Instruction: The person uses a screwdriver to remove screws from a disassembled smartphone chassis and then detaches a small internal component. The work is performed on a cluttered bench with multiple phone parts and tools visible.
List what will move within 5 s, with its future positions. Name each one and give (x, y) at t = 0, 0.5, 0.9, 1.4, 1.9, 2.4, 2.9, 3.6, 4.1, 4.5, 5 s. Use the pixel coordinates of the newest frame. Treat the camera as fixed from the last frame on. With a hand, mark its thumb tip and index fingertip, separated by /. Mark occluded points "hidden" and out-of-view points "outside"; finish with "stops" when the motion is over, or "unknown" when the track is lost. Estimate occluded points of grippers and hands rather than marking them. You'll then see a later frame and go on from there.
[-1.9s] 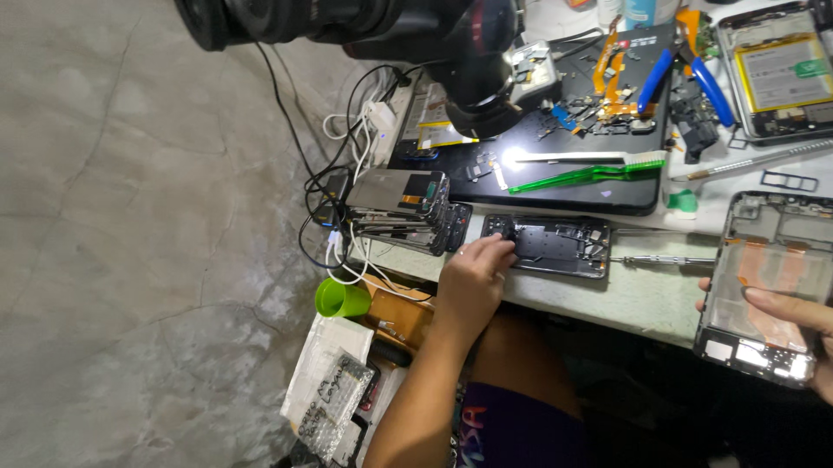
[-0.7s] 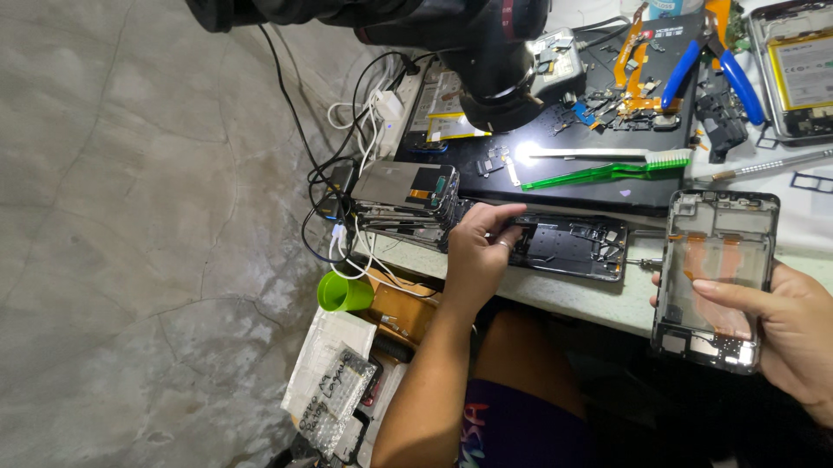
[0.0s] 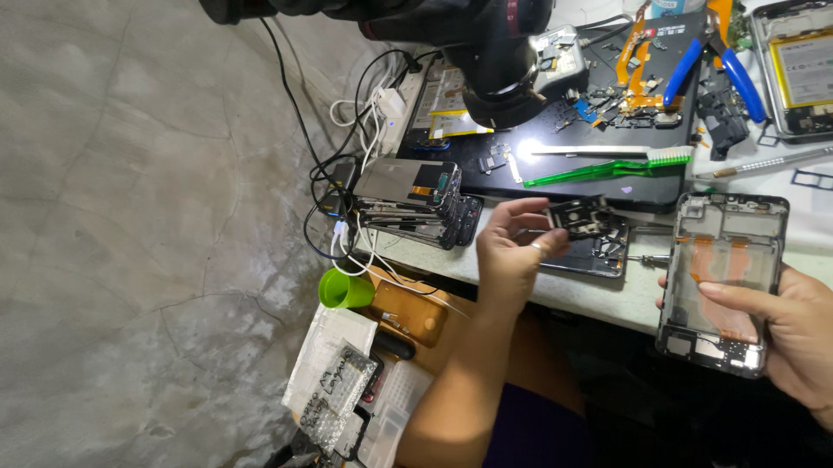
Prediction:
phone chassis with orange flex cable: (722, 283) (725, 285) (715, 296) (703, 313) (714, 301) (718, 300) (716, 300) (720, 301) stops
black motherboard cover plate: (581, 217) (608, 218) (623, 233) (679, 241) (707, 229) (717, 228) (714, 235) (718, 239) stops
left hand: (562, 231)/(546, 201) (591, 234)/(580, 207) (604, 221)/(598, 179) (706, 221)/(723, 201) (741, 209)/(759, 194) (752, 200)/(774, 191) (754, 214)/(771, 205) (756, 212)/(780, 211) (762, 215)/(782, 210) stops
right hand: (708, 281)/(680, 264) (779, 239)/(693, 253) (742, 269)/(688, 278) (720, 276)/(684, 292) (743, 275)/(713, 288) (743, 278)/(713, 285) (743, 275)/(716, 286) (738, 269)/(713, 286) (733, 269)/(707, 282) stops

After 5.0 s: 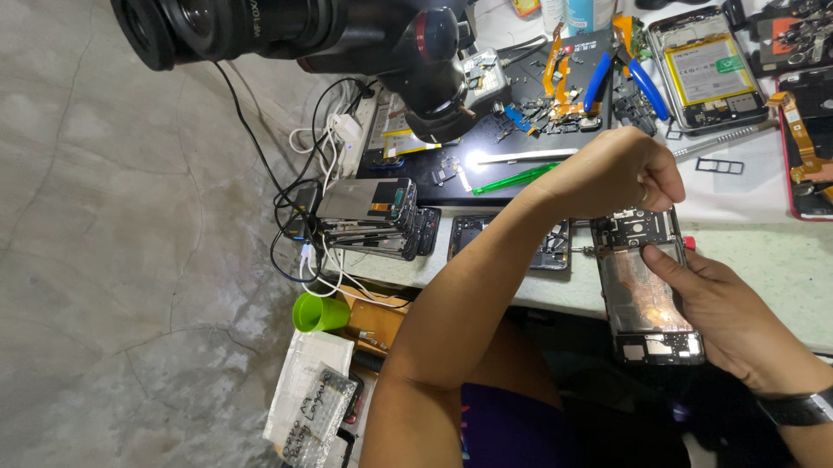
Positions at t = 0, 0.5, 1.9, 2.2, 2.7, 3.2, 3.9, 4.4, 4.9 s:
phone chassis with orange flex cable: (647, 283) (650, 286) (644, 284) (642, 294) (645, 299) (654, 295) (670, 301) (746, 292) (756, 303)
black motherboard cover plate: (635, 227) (638, 229) (636, 229) (641, 246) (640, 246) (649, 240) (666, 244) (743, 237) (750, 248)
left hand: (664, 205)/(676, 194) (661, 199)/(678, 195) (607, 227)/(611, 207) (618, 241)/(622, 225) (618, 240)/(620, 228) (622, 251)/(620, 217) (639, 270)/(637, 224) (695, 262)/(696, 222) (689, 259)/(705, 230)
right hand: (651, 250)/(635, 264) (663, 248)/(643, 265) (668, 243)/(637, 262) (671, 237)/(641, 241) (670, 242)/(641, 247) (681, 236)/(652, 244) (707, 225)/(670, 236) (775, 222)/(741, 223) (780, 230)/(746, 235)

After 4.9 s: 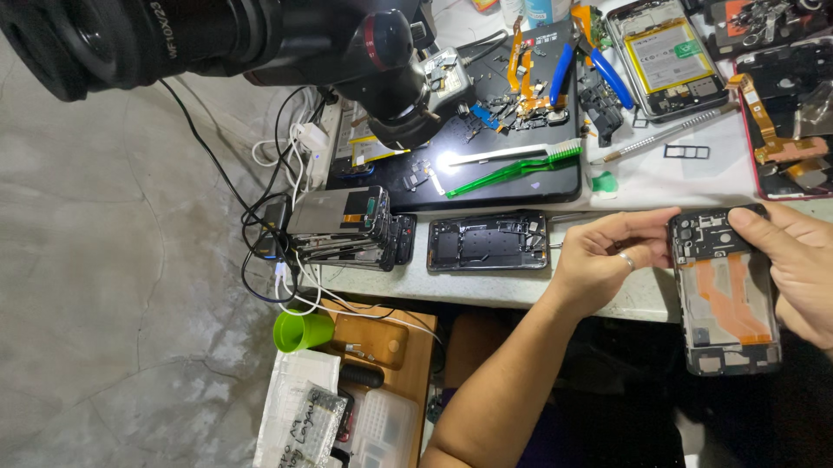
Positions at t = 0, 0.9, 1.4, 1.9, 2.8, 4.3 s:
phone chassis with orange flex cable: (725, 290) (718, 291) (710, 294) (702, 302) (708, 301) (784, 279)
black motherboard cover plate: (715, 235) (710, 240) (702, 246) (689, 253) (693, 251) hidden
left hand: (657, 251)/(669, 221) (665, 247)/(667, 228) (670, 242)/(673, 233) (663, 245)/(660, 246) (660, 242)/(673, 228) (644, 242)/(644, 224)
right hand: (742, 214)/(711, 221) (743, 219)/(703, 231) (710, 236)/(690, 238) (693, 232)/(685, 245) (690, 250)/(682, 242) (743, 235)/(740, 224)

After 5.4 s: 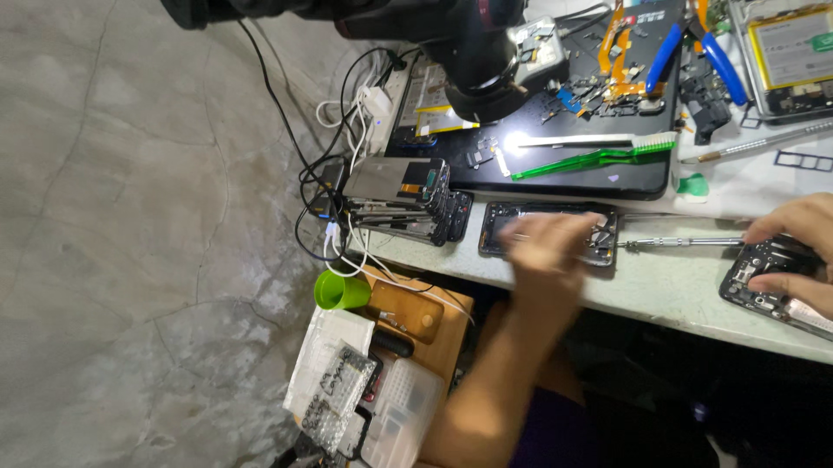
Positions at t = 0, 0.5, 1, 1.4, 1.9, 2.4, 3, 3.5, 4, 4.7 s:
phone chassis with orange flex cable: (800, 292) (789, 300) (775, 297) (766, 305) (763, 306) (755, 303) (754, 300) (756, 299) (761, 298) (754, 291)
black motherboard cover plate: (760, 277) (759, 287) (769, 296) (763, 305) (761, 305) (753, 303) (753, 300) (756, 298) (760, 298) (752, 291)
black phone back housing: (548, 235) (549, 233) (545, 234) (545, 234) (545, 233) (536, 249) stops
left hand: (587, 237)/(594, 220) (542, 246)/(535, 243) (480, 206)/(474, 208) (486, 226)/(481, 223) (509, 229)/(506, 222) (519, 281)/(523, 265) (507, 273)/(515, 256) (525, 257)/(519, 249) (549, 237)/(559, 223) (525, 243)/(531, 237)
right hand: (758, 285)/(758, 241) (752, 289)/(753, 252) (729, 300)/(722, 281) (725, 311)/(723, 299) (715, 304)/(710, 296) (707, 310)/(701, 304) (704, 293)/(700, 292) (730, 306)/(726, 308) (705, 277)/(700, 284) (714, 261)/(697, 270)

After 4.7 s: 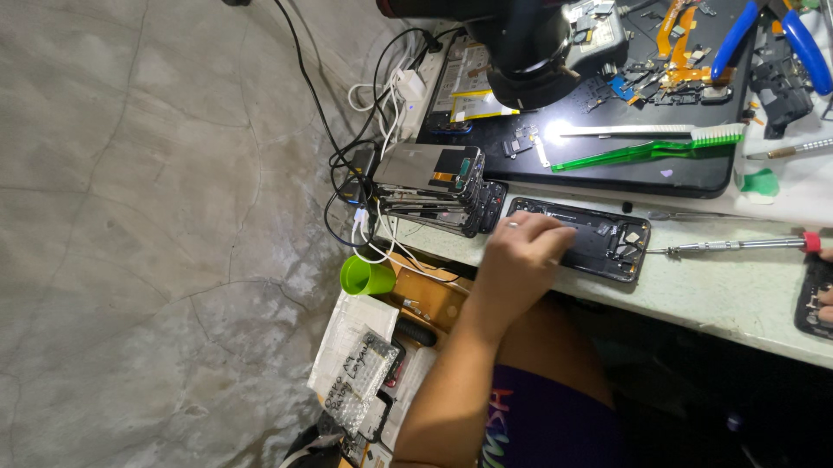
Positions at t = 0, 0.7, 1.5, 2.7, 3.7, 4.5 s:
phone chassis with orange flex cable: (817, 302) (825, 301) outside stops
black motherboard cover plate: (816, 302) (819, 299) outside stops
left hand: (565, 240)/(572, 233) (604, 226)/(597, 227) (820, 297)/(819, 288) (827, 307)/outside (824, 306)/outside outside
right hand: (772, 265)/(750, 274) (777, 300)/(760, 315) outside outside outside outside

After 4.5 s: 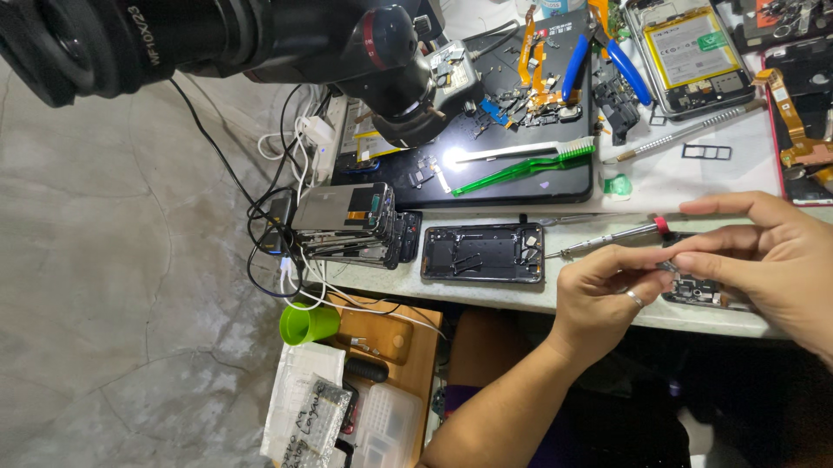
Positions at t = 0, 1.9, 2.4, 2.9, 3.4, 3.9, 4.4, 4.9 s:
left hand: (665, 280)/(666, 262) (482, 254)/(474, 242) (485, 259)/(477, 246) (457, 253)/(452, 246) (471, 284)/(471, 271) (484, 284)/(482, 270) (480, 285)/(477, 278) (580, 258)/(581, 255)

